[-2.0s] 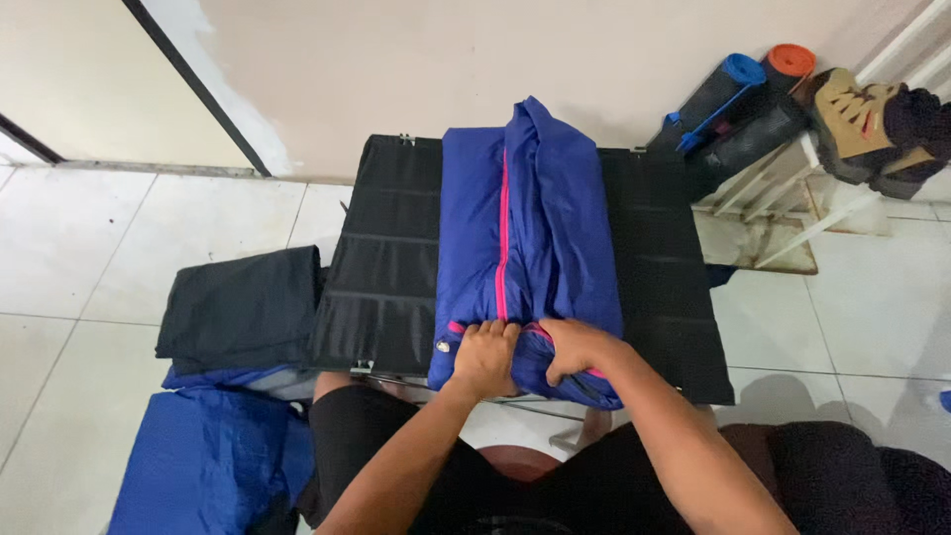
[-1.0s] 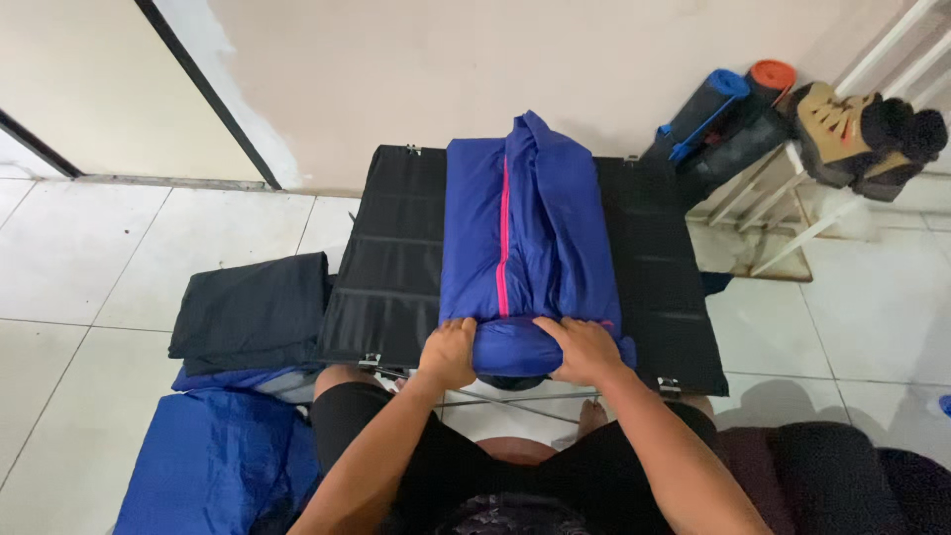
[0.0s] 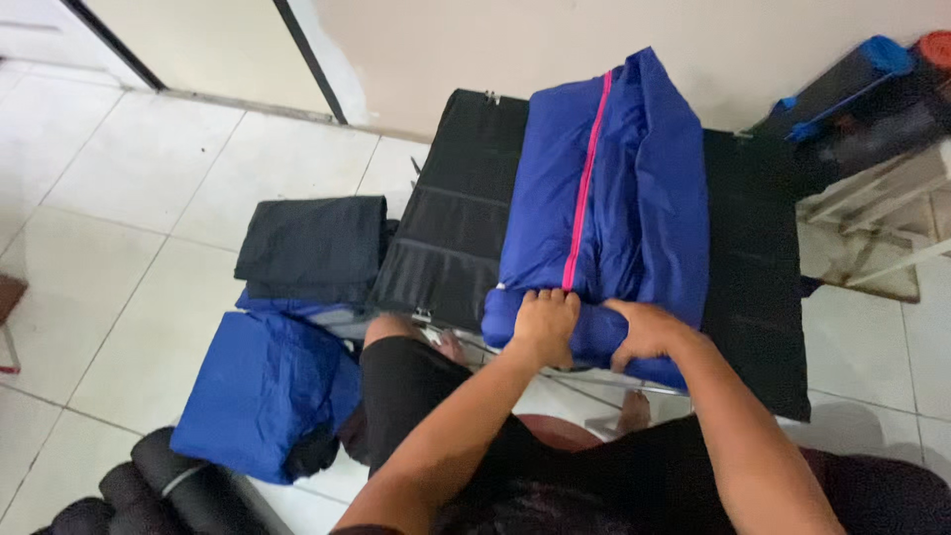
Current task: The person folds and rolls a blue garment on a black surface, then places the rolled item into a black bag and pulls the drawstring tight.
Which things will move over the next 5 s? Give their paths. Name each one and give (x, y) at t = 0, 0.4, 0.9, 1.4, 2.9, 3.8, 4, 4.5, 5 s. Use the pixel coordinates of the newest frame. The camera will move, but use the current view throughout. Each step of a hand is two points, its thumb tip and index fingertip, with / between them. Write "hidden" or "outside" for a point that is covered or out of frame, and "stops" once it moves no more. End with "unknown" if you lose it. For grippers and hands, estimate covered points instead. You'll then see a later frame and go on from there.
left hand: (565, 348)/(570, 306) (562, 357)/(562, 309) (529, 348)/(552, 288) (527, 351)/(534, 301) (562, 357)/(576, 299) (559, 360)/(583, 287) (561, 368)/(596, 285) (579, 343)/(596, 311) (564, 352)/(587, 301)
right hand: (609, 372)/(601, 307) (627, 363)/(602, 305) (621, 361)/(624, 314) (625, 366)/(617, 307) (615, 367)/(617, 306) (605, 300)/(599, 303) (610, 304)/(602, 305) (595, 341)/(606, 307) (649, 362)/(635, 310)

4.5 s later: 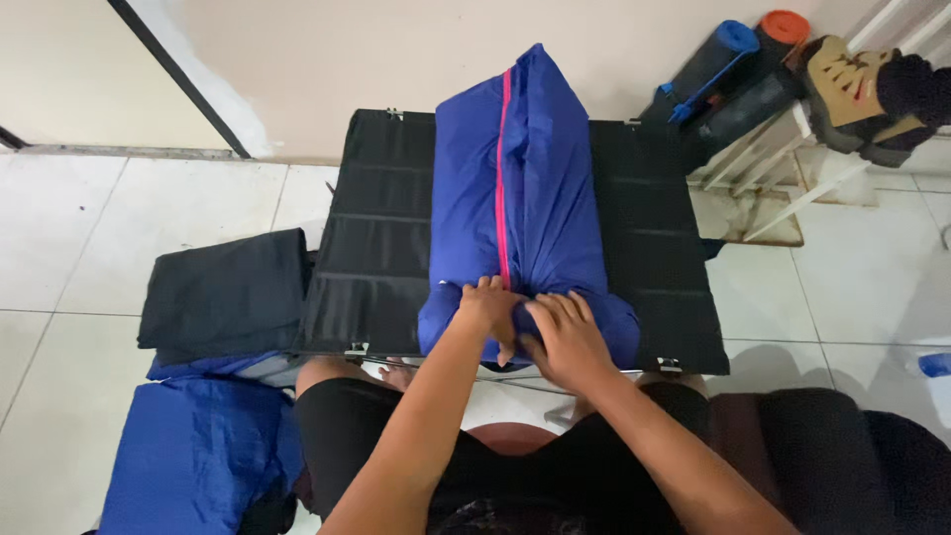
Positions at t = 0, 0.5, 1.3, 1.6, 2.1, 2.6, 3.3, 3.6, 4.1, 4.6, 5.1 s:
left hand: (512, 343)/(522, 309) (499, 355)/(514, 299) (500, 349)/(501, 299) (498, 338)/(500, 292) (503, 361)/(511, 283) (467, 346)/(475, 280) (470, 367)/(474, 303) (499, 272)/(464, 252) (541, 278)/(527, 261) (559, 286)/(528, 297) (556, 289)/(514, 306)
right hand: (525, 338)/(528, 304) (580, 346)/(558, 300) (584, 356)/(559, 306) (550, 371)/(519, 295) (540, 352)/(516, 287) (542, 354)/(523, 278) (571, 364)/(539, 299) (567, 365)/(537, 302) (564, 362)/(541, 310) (567, 365)/(543, 308) (568, 356)/(542, 308)

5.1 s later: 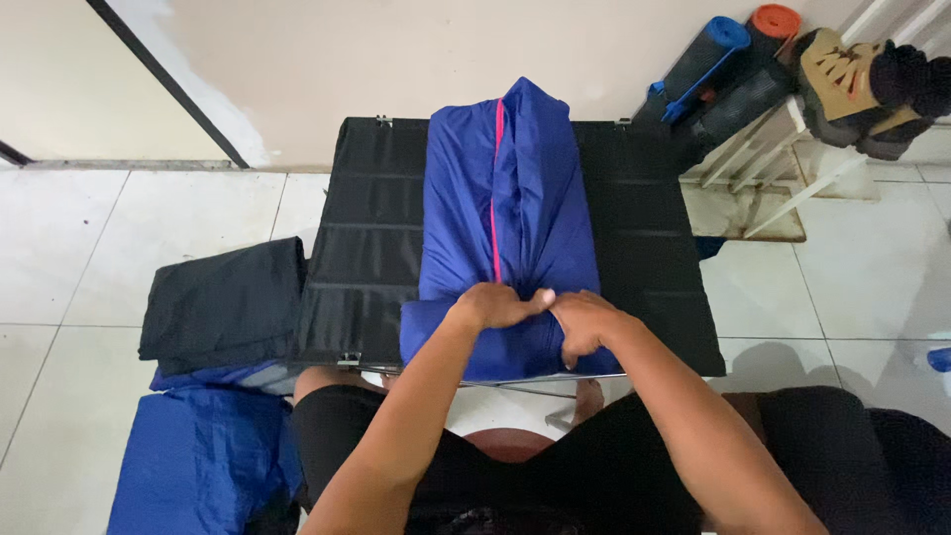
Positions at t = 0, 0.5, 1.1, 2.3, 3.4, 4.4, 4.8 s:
left hand: (551, 297)/(511, 313) (533, 364)/(509, 317) (532, 344)/(508, 312) (465, 359)/(471, 274) (446, 354)/(456, 267) (443, 353)/(458, 299) (444, 329)/(461, 289)
right hand: (566, 364)/(539, 315) (565, 372)/(531, 311) (535, 380)/(534, 298) (527, 349)/(508, 283) (554, 336)/(533, 272) (560, 349)/(537, 296) (558, 330)/(536, 293)

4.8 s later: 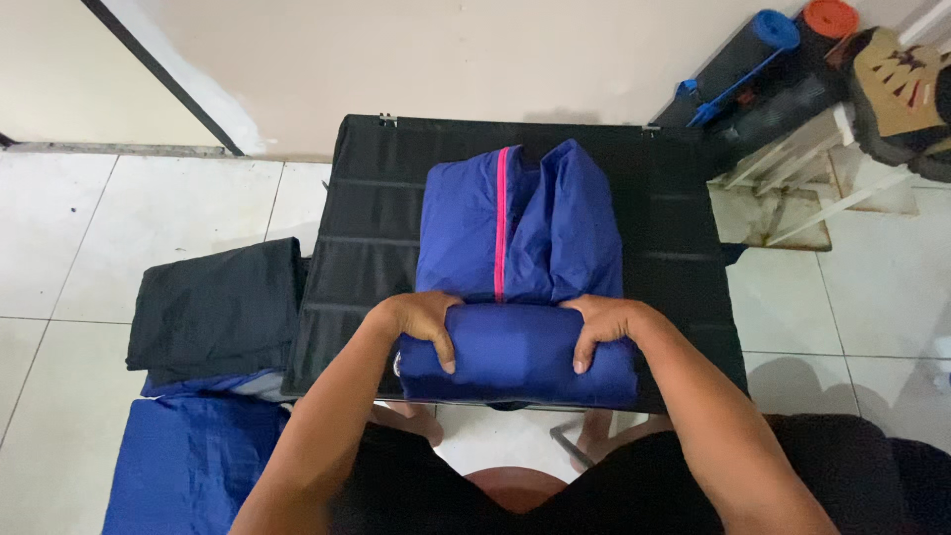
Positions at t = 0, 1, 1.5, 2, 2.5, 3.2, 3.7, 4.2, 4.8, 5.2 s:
blue sleeping bag with pink zipper: (519, 279) (521, 279) (521, 275) (524, 283) (517, 282) (516, 284) (521, 279) (522, 284) (529, 299) (528, 297)
left hand: (452, 374)/(470, 319) (423, 321)/(409, 327) (525, 324)/(492, 294) (529, 315)/(496, 298) (528, 321)/(497, 300) (525, 317)/(500, 296) (527, 314)/(507, 279) (534, 304)/(506, 302) (520, 293)/(489, 302) (555, 397)/(533, 299)
right hand: (576, 372)/(551, 323) (572, 365)/(552, 314) (568, 375)/(553, 320) (560, 276)/(583, 215) (473, 258)/(483, 208) (477, 261)/(485, 207) (590, 408)/(563, 318) (591, 387)/(569, 312) (592, 384)/(566, 314) (602, 367)/(562, 316)

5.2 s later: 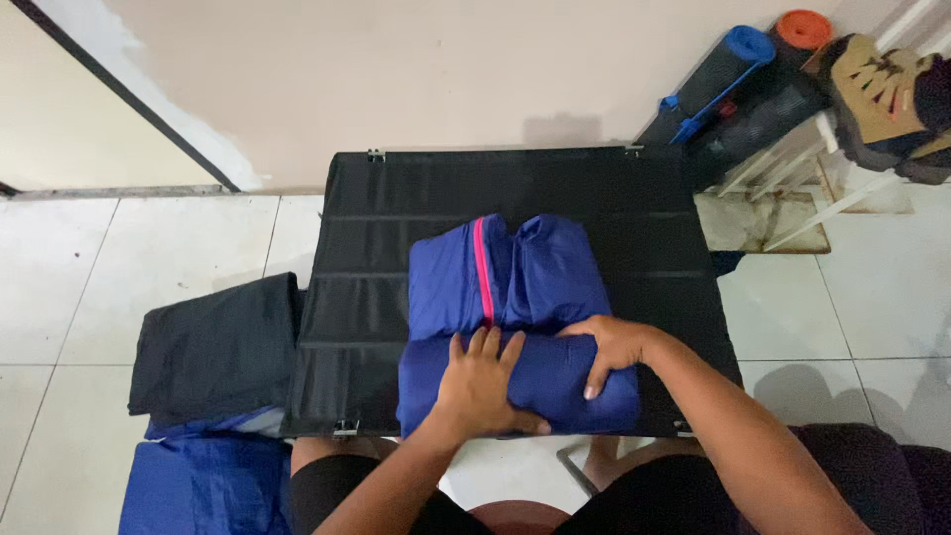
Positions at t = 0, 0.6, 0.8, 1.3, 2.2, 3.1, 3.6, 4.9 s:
blue sleeping bag with pink zipper: (516, 330) (510, 319) (513, 320) (515, 321) (513, 327) (513, 363) (516, 355) (507, 350)
left hand: (546, 433)/(521, 333) (529, 365)/(510, 306) (530, 361)/(512, 306) (532, 363)/(510, 307) (443, 356)/(395, 342) (423, 357)/(418, 379) (417, 343)/(412, 368) (497, 419)/(490, 317)
right hand: (594, 398)/(553, 345) (530, 387)/(528, 326) (629, 327)/(627, 336) (613, 340)/(629, 331) (544, 412)/(527, 317) (534, 437)/(523, 344) (527, 409)/(515, 334) (519, 384)/(512, 315)

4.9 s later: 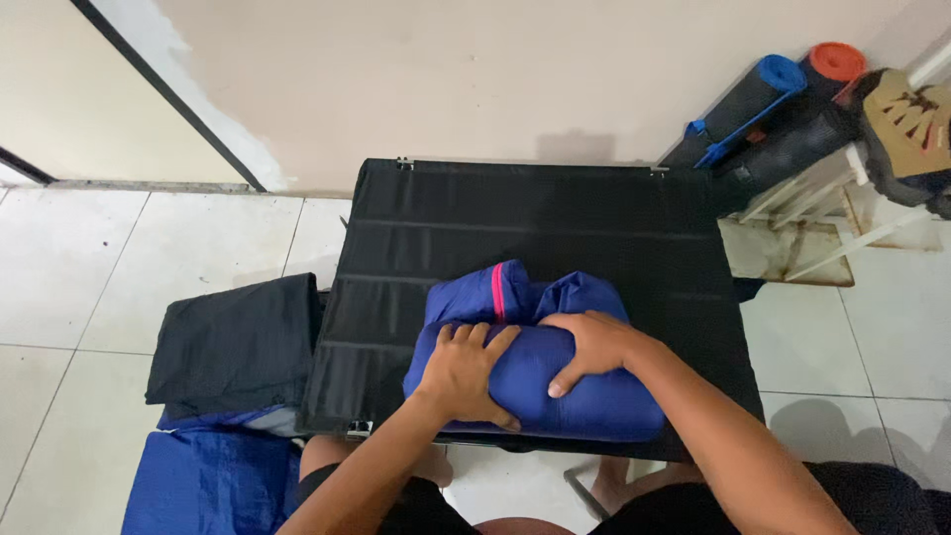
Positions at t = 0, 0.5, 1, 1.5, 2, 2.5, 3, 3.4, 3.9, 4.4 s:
blue sleeping bag with pink zipper: (532, 363) (529, 348) (542, 331) (542, 319) (540, 319) (551, 347) (543, 349) (543, 347) (539, 346) (526, 356)
left hand: (519, 431)/(516, 328) (519, 403)/(513, 311) (523, 346)/(516, 284) (523, 310)/(510, 255) (524, 306)/(503, 271) (544, 342)/(504, 297) (523, 359)/(505, 355) (523, 346)/(492, 352) (518, 315)/(485, 297) (496, 320)/(468, 306)
right hand: (544, 397)/(536, 328) (598, 421)/(578, 323) (595, 374)/(586, 288) (590, 344)/(577, 278) (588, 327)/(622, 250) (603, 354)/(607, 347) (551, 327)/(584, 290) (515, 326)/(570, 266) (517, 320)/(569, 268) (552, 321)/(570, 303)

